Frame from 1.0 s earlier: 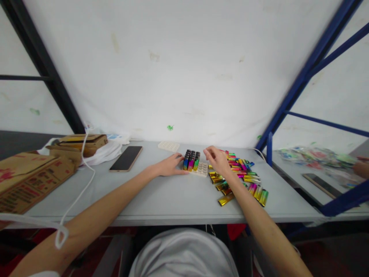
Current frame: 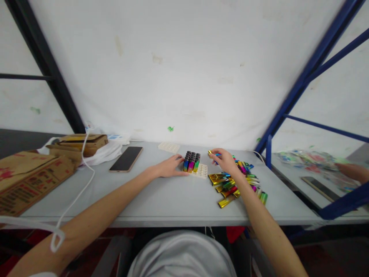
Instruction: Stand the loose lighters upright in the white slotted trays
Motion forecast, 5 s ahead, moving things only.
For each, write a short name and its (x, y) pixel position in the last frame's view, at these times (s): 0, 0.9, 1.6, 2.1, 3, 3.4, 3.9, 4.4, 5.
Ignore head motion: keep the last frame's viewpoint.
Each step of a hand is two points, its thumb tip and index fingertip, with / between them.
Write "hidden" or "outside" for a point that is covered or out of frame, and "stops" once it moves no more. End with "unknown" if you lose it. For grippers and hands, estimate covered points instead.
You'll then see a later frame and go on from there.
blue and gold lighter: (216, 155) (209, 154) (207, 159) (204, 160) (197, 163) (196, 166) stops
right hand: (209, 155)/(210, 155) (203, 152)/(206, 159) (202, 158)/(208, 164) (201, 154)/(202, 159) (195, 165)/(196, 162) (192, 167)/(195, 158) (215, 156)/(214, 153) (212, 159)/(212, 155) (209, 163)/(211, 162)

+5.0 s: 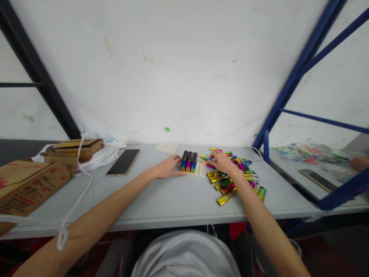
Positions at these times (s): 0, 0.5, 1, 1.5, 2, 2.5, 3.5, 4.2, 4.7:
pink and gold lighter: (212, 159) (209, 154) (207, 153) (210, 155) (207, 154) (197, 158) (196, 160) stops
blue and gold lighter: (205, 158) (205, 158) (205, 158) (205, 158) hidden hidden (206, 159) (211, 154) (211, 153)
right hand: (208, 162)/(209, 161) (207, 154)/(207, 155) (205, 149)/(206, 156) (208, 145)/(211, 158) (206, 145)/(204, 156) (196, 157)/(198, 154) (207, 160)/(208, 160) (209, 146)/(207, 146) (204, 149)/(208, 158)

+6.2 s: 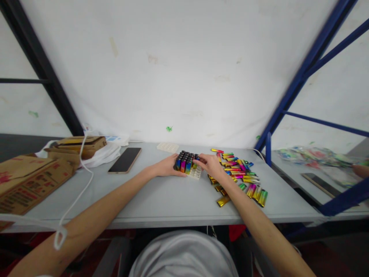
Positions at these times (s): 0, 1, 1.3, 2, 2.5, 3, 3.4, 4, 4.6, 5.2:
pile of rainbow lighters: (238, 177) (238, 177) (238, 177) (238, 177) (232, 174) (229, 170) stops
blue and gold lighter: hidden hidden hidden hidden hidden hidden (218, 160) (209, 148) (210, 154) (211, 154)
right hand: (193, 161)/(199, 165) (220, 150)/(220, 146) (215, 156)/(216, 152) (239, 165)/(234, 156) (227, 186)/(235, 171) (223, 168)/(227, 160) (215, 161)/(216, 160) (206, 141)/(206, 147) (209, 145)/(212, 158) (209, 146)/(211, 157)

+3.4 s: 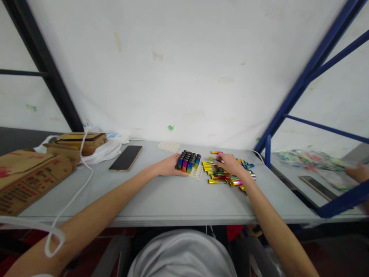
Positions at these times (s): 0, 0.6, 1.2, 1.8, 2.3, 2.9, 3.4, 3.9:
blue and gold lighter: (219, 160) (211, 148) (211, 154) (212, 154) (209, 153) (202, 160) (198, 163) (196, 164)
right hand: (215, 161)/(217, 160) (209, 141)/(208, 147) (210, 145)/(213, 158) (211, 146)/(212, 157) (209, 144)/(204, 155) (201, 153)/(201, 155) (198, 156)/(199, 157) (197, 157)/(199, 158)

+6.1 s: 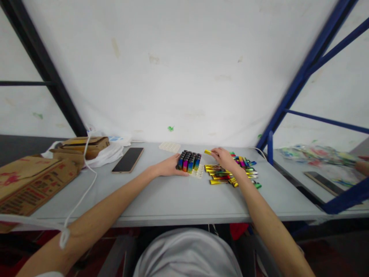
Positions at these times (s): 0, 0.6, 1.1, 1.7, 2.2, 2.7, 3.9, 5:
gold lighter: (210, 153) (212, 153) (206, 159) (205, 159) (197, 165) stops
right hand: (211, 154)/(211, 156) (210, 145)/(208, 154) (199, 155)/(208, 165) (202, 151)/(202, 158) (195, 159)/(195, 159) (195, 162)/(194, 160) (219, 152)/(219, 154) unknown

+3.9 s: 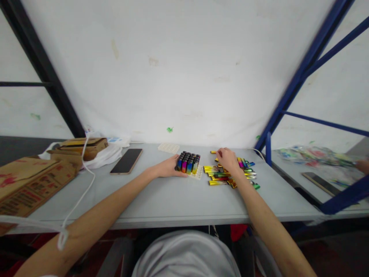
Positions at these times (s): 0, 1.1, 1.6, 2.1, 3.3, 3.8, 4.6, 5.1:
red and gold lighter: (220, 155) hidden (207, 157) (207, 155) (196, 166) stops
gold lighter: hidden hidden hidden hidden hidden hidden (217, 164) (210, 162)

